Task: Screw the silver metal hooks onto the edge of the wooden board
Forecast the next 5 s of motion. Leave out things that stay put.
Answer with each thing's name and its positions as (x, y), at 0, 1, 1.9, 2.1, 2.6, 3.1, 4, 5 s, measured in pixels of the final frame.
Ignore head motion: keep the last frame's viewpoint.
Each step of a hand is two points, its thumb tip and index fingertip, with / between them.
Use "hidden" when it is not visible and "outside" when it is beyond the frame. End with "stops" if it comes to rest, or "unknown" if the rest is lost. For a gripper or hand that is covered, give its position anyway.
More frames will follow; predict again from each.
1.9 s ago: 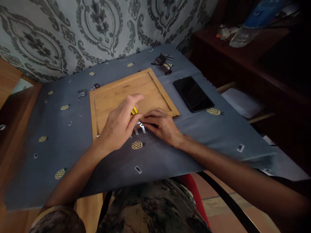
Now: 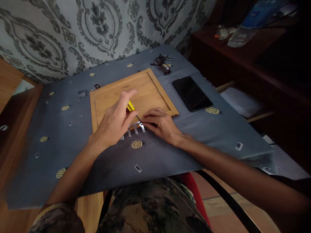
yellow and black screwdriver: (131, 107) (134, 109) (135, 106) (132, 106) (132, 105) (131, 106) (132, 103) (138, 105)
left hand: (134, 112)/(137, 92) (136, 113)/(143, 98) (139, 110)/(139, 96) (137, 110)/(135, 100) (138, 110)/(134, 102) (136, 109)/(134, 100) (135, 108)/(135, 95) (141, 109)/(139, 105)

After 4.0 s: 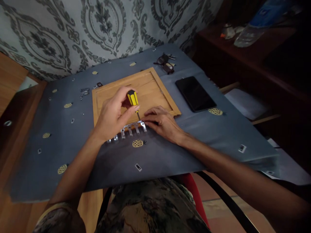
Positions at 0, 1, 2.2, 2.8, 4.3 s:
yellow and black screwdriver: (134, 102) (140, 104) (133, 98) (136, 104) (135, 102)
left hand: (138, 107)/(137, 93) (143, 108)/(141, 104) (140, 106)/(138, 98) (141, 110)/(137, 107) (140, 108)/(136, 105)

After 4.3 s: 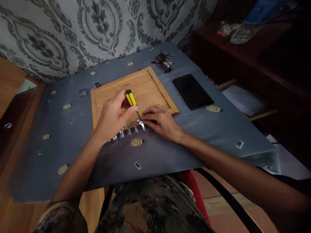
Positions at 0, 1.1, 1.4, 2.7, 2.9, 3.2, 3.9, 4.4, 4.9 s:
left hand: (137, 107)/(133, 104) (141, 107)/(138, 107) (140, 106)/(138, 105) (140, 110)/(140, 101) (138, 106)/(136, 95) (140, 108)/(135, 105) (143, 107)/(133, 103) (143, 108)/(132, 105) (139, 107)/(133, 101)

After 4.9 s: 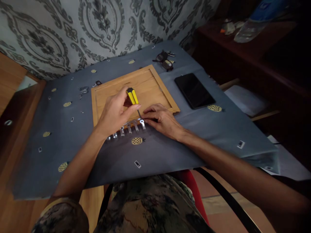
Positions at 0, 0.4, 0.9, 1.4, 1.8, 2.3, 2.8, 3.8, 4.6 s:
left hand: (140, 106)/(134, 99) (140, 109)/(139, 103) (141, 105)/(134, 97) (143, 107)/(136, 99) (145, 109)/(135, 103) (144, 108)/(131, 104) (141, 108)/(135, 100) (139, 106)/(135, 93) (142, 109)/(135, 102)

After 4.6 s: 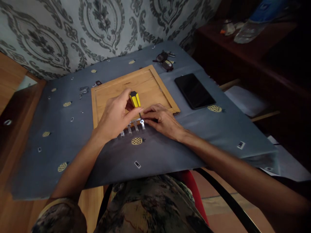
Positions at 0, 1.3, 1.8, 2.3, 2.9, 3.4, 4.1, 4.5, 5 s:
left hand: (142, 109)/(135, 102) (139, 107)/(137, 104) (139, 107)/(137, 104) (138, 107)/(137, 104) (136, 107)/(136, 102) (137, 108)/(136, 104) (139, 109)/(139, 104) (140, 109)/(140, 103) (147, 110)/(141, 108)
right hand: (144, 120)/(138, 120) (141, 132)/(139, 121) stops

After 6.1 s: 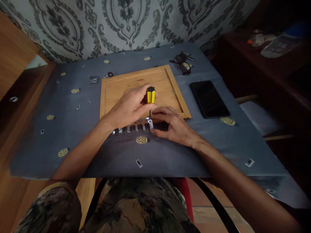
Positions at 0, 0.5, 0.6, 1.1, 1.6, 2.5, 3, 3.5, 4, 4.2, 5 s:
yellow and black screwdriver: (151, 99) (151, 99) (151, 100) (143, 84) (145, 92) (153, 101) (152, 100) (153, 100) (143, 91) (144, 92) (152, 101)
left hand: (155, 106)/(155, 99) (154, 105)/(154, 101) (154, 105)/(154, 102) (158, 92)/(150, 87) (158, 100)/(149, 96) (160, 108)/(154, 104) (155, 105)/(156, 97) (156, 107)/(157, 100) (151, 98)/(150, 90) (151, 99)/(151, 91) (157, 107)/(155, 102)

